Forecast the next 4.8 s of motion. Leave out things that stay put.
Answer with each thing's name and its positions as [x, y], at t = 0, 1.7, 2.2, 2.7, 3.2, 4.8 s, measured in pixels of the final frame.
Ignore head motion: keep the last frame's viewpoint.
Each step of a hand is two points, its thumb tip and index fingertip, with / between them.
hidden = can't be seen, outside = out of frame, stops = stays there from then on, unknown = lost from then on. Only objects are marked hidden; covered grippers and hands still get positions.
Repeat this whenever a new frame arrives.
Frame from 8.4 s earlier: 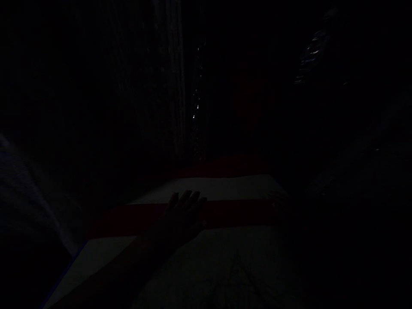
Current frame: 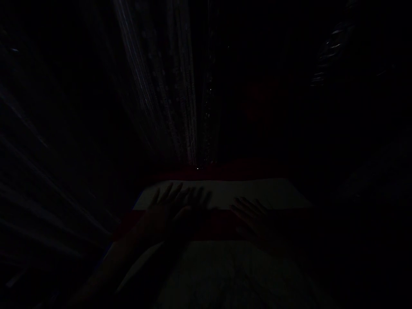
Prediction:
left hand: [197, 208]/[200, 191] [236, 234]/[236, 207] [236, 237]/[233, 208] [232, 235]/[232, 209] [232, 236]/[232, 208] unknown
right hand: [237, 229]/[230, 209] [273, 215]/[270, 200] [245, 226]/[239, 207] [270, 223]/[264, 205] [263, 219]/[257, 200] [270, 220]/[264, 201]

